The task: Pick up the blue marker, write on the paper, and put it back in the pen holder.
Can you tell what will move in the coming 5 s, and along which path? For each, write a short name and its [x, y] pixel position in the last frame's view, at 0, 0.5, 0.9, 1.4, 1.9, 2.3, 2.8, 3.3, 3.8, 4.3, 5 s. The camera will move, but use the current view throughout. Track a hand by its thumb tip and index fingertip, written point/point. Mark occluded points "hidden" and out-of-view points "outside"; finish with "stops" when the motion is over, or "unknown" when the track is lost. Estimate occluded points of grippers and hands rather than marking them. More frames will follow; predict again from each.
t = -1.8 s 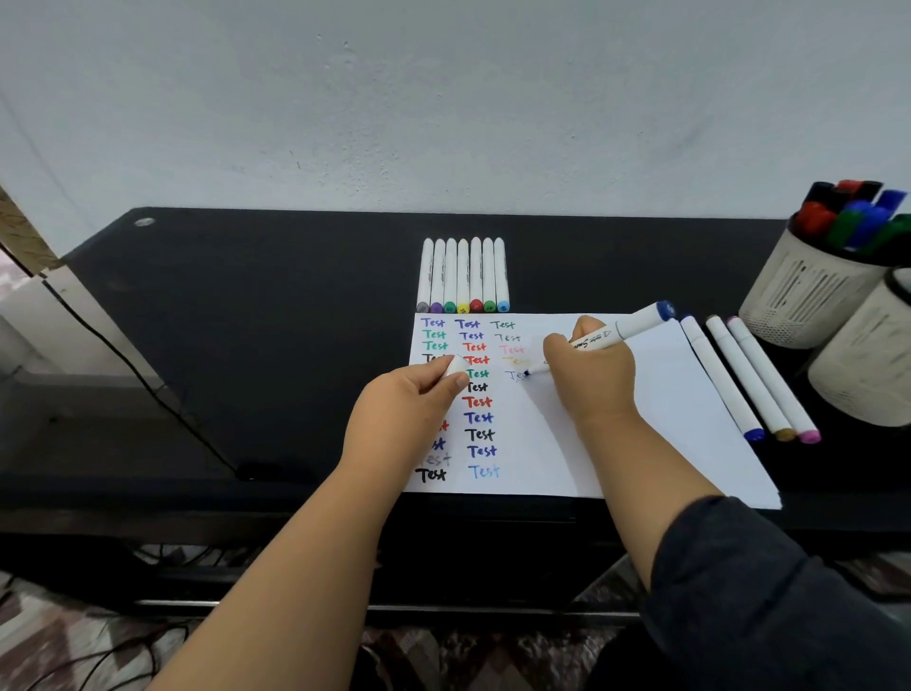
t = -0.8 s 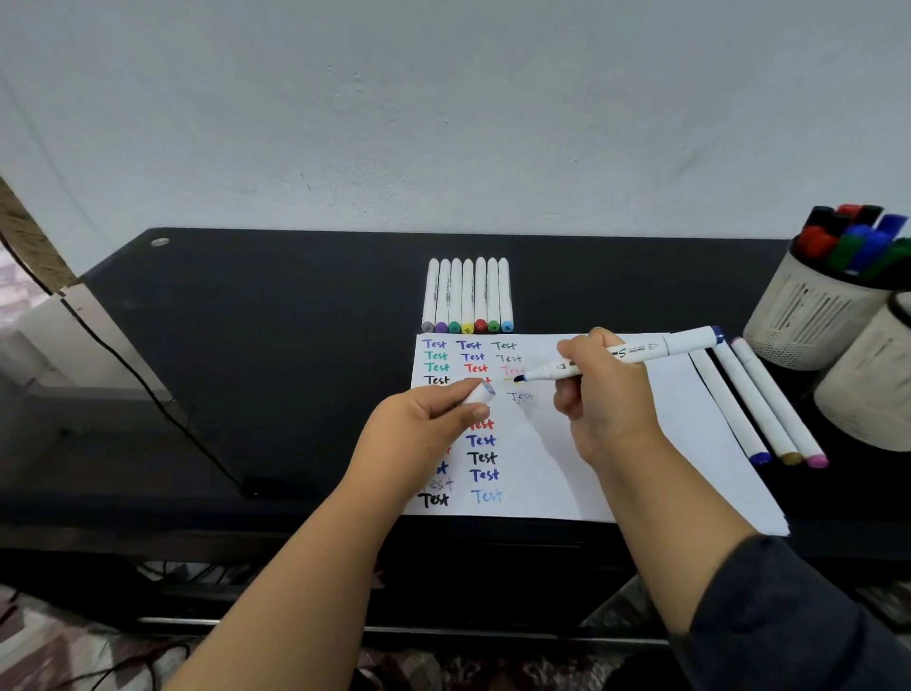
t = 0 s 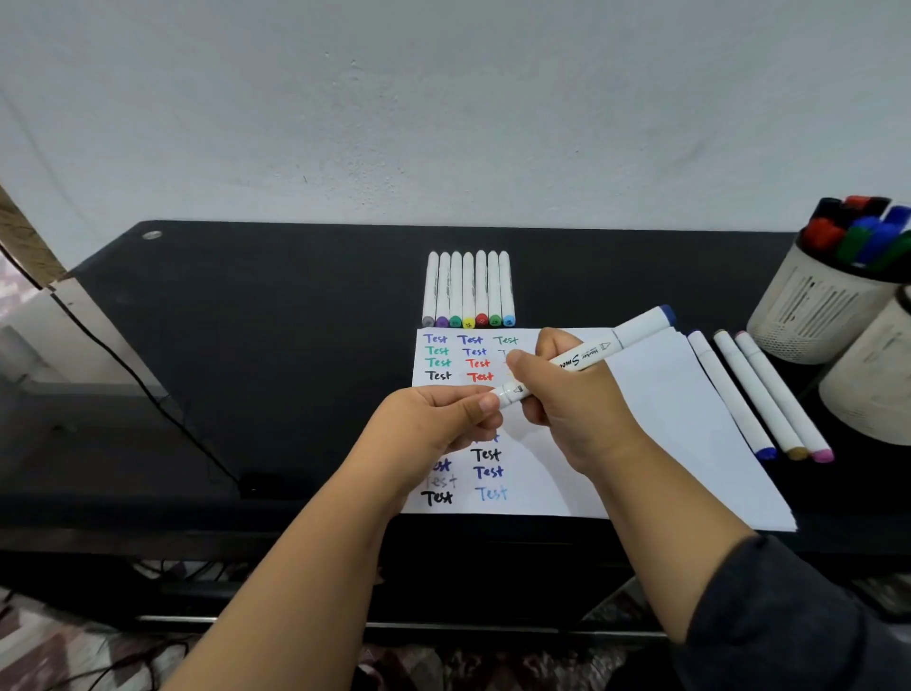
white marker with dark blue ends: [581, 358] [577, 355] [561, 359] [631, 360] outside outside outside outside outside outside outside
left hand: [496, 395]/[503, 397] [493, 386]/[507, 396] [491, 385]/[493, 375] [568, 365]/[577, 387] [703, 346]/[665, 321] [684, 395]/[648, 352] [675, 397]/[642, 354] [676, 397]/[644, 354] [675, 396]/[642, 355] [657, 393]/[633, 358] [489, 404]/[459, 357]
right hand: [505, 352]/[537, 371] [498, 353]/[535, 372] [576, 310]/[586, 332] [621, 367]/[594, 314] outside outside outside outside outside outside [585, 367]/[582, 355]

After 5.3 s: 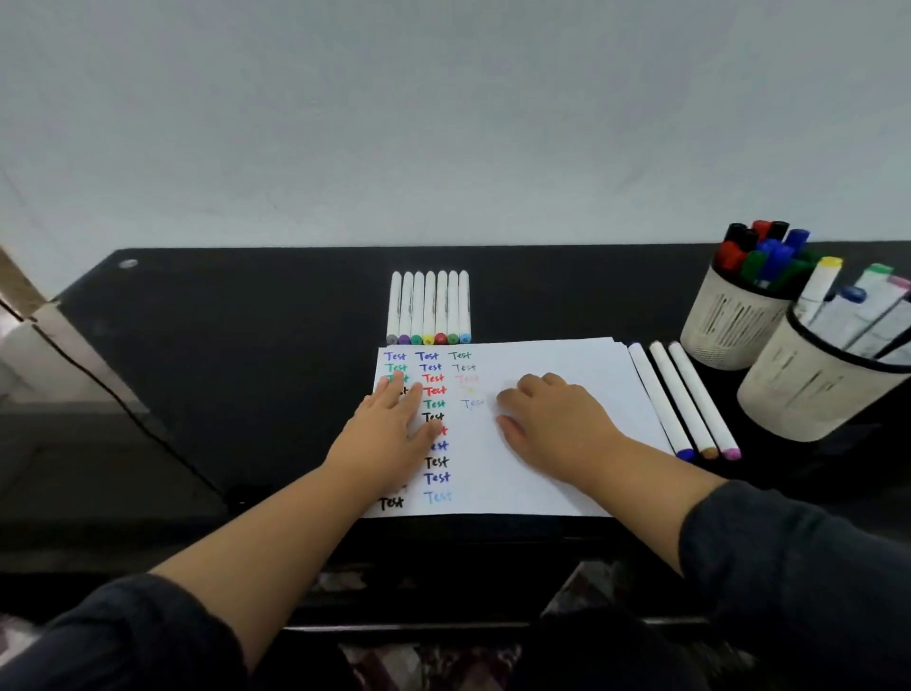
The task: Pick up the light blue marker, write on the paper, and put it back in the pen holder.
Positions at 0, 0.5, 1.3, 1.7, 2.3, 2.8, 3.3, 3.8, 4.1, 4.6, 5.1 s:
white marker with light blue ends: [464, 306] [464, 306] [481, 301] [499, 309] [472, 393] [480, 388] [489, 389] [494, 386] [524, 373] [556, 363] [541, 378]
left hand: [441, 416]/[418, 371] [440, 413]/[420, 368] [441, 410]/[423, 366] [443, 414]/[424, 370] [426, 415]/[417, 379] [425, 422]/[419, 388] [439, 430]/[439, 403] [436, 433]/[447, 451] [424, 426]/[434, 408] [416, 406]/[409, 378] [407, 401]/[400, 374]
right hand: [496, 405]/[499, 390] [489, 357]/[490, 336] [499, 318]/[470, 301] [511, 318]/[505, 298] [499, 378]/[503, 378] [451, 368]/[451, 392] [451, 369]/[453, 392] [456, 375]/[459, 396] [490, 368]/[494, 385] [494, 355]/[501, 369] [494, 374]/[512, 394]

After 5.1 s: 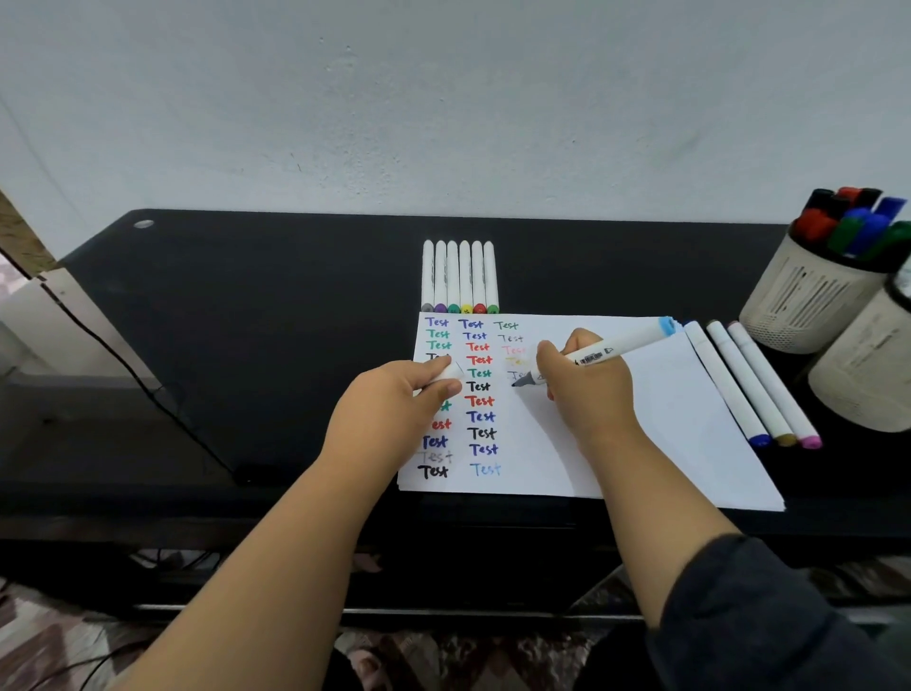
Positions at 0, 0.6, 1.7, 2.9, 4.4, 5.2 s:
white marker with light blue ends: [598, 352] [601, 355] [612, 353] [565, 358] [589, 341] outside
left hand: [453, 370]/[443, 342] [460, 376]/[452, 348] [460, 379]/[454, 350] [482, 389]/[479, 348] [506, 374]/[503, 340] [724, 376]/[692, 329]
right hand: [546, 346]/[570, 367] [556, 357]/[584, 368] [570, 357]/[594, 368] [503, 330]/[520, 369] [601, 344]/[589, 279] outside

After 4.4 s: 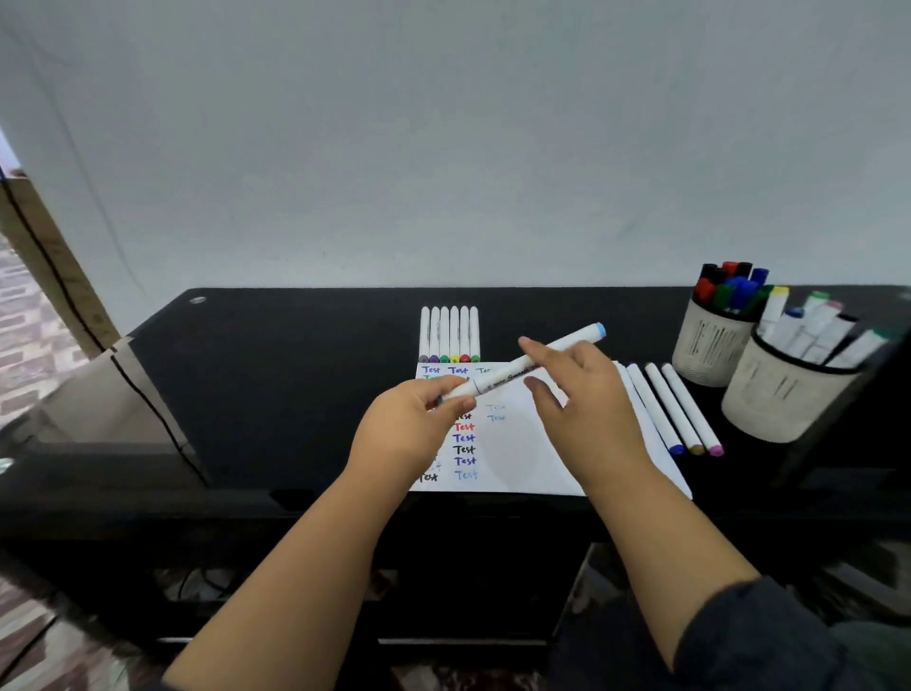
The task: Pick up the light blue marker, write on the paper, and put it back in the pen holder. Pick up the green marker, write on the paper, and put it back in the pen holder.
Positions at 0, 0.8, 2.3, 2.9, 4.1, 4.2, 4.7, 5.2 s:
white marker with light blue ends: [518, 368] [847, 332] [792, 331] stops
white marker with green ends: [474, 333] [474, 333] [474, 333] [474, 333] [485, 333] [486, 333] [517, 326] [513, 388]
left hand: [470, 393]/[470, 373] [636, 398]/[617, 366] [616, 420]/[599, 390] [539, 412]/[524, 384] [468, 403]/[459, 372] [466, 403]/[460, 372] [466, 406]/[459, 375] [470, 401]/[465, 379]
right hand: [533, 372]/[522, 330] [827, 328]/[821, 322] [793, 331]/[797, 285] [633, 341]/[635, 343] [499, 347]/[470, 337] [502, 347]/[474, 337] [527, 333]/[532, 327] [549, 367]/[549, 367]

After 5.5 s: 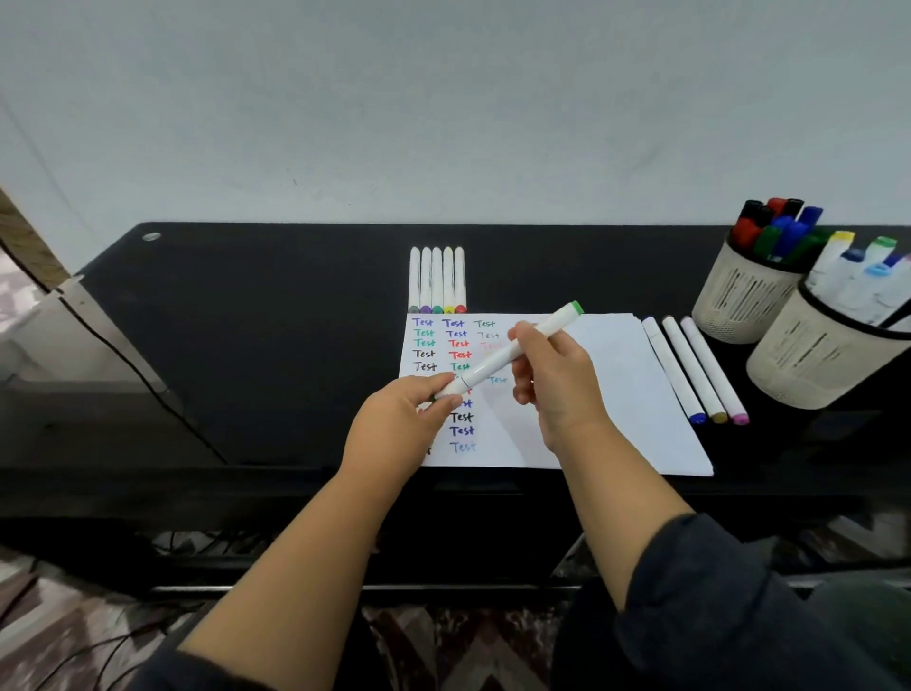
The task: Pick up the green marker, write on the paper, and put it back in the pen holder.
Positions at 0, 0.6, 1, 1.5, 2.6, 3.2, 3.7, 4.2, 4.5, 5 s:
white marker with green ends: [505, 355] [524, 361] [521, 361] [523, 357] [561, 347] [563, 354] [564, 353] [567, 354] [571, 353] [587, 351]
left hand: [454, 387]/[452, 362] [478, 403]/[479, 386] [474, 406]/[478, 423] [473, 396]/[479, 410] [453, 383]/[445, 364] [452, 381]/[442, 359] [455, 382]/[446, 361] stops
right hand: [518, 326]/[505, 338] [497, 345]/[493, 367] [495, 350]/[493, 373] [498, 348]/[498, 369] [516, 340]/[540, 362] [527, 354]/[547, 365] [529, 356]/[549, 367] [535, 358]/[554, 367] [540, 359]/[557, 367] [547, 354]/[566, 362]

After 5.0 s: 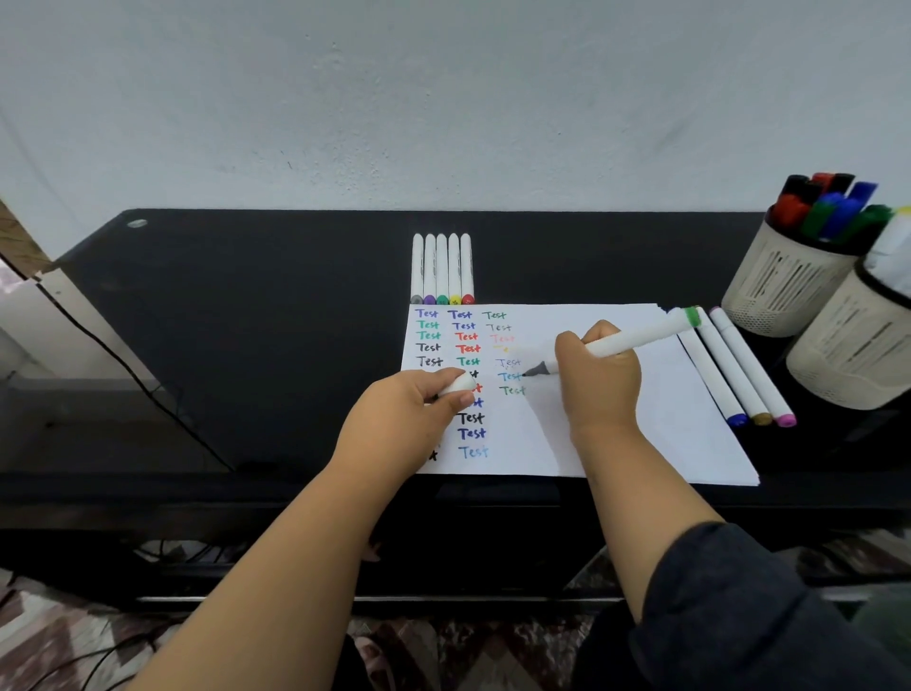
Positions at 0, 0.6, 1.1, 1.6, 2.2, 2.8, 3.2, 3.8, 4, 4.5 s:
white marker with green ends: [615, 343] [556, 346] [546, 348] [542, 348] [630, 315] outside outside outside outside outside
left hand: [468, 381]/[459, 357] [485, 394]/[492, 368] [476, 388]/[477, 354] [474, 381]/[478, 353] [570, 341]/[563, 311] [684, 373]/[654, 332] [663, 391]/[632, 339] stops
right hand: [567, 347]/[591, 355] [501, 335]/[527, 357] [505, 327]/[515, 352] [506, 325]/[511, 350] [622, 333]/[617, 303] outside outside [906, 273]/outside outside outside

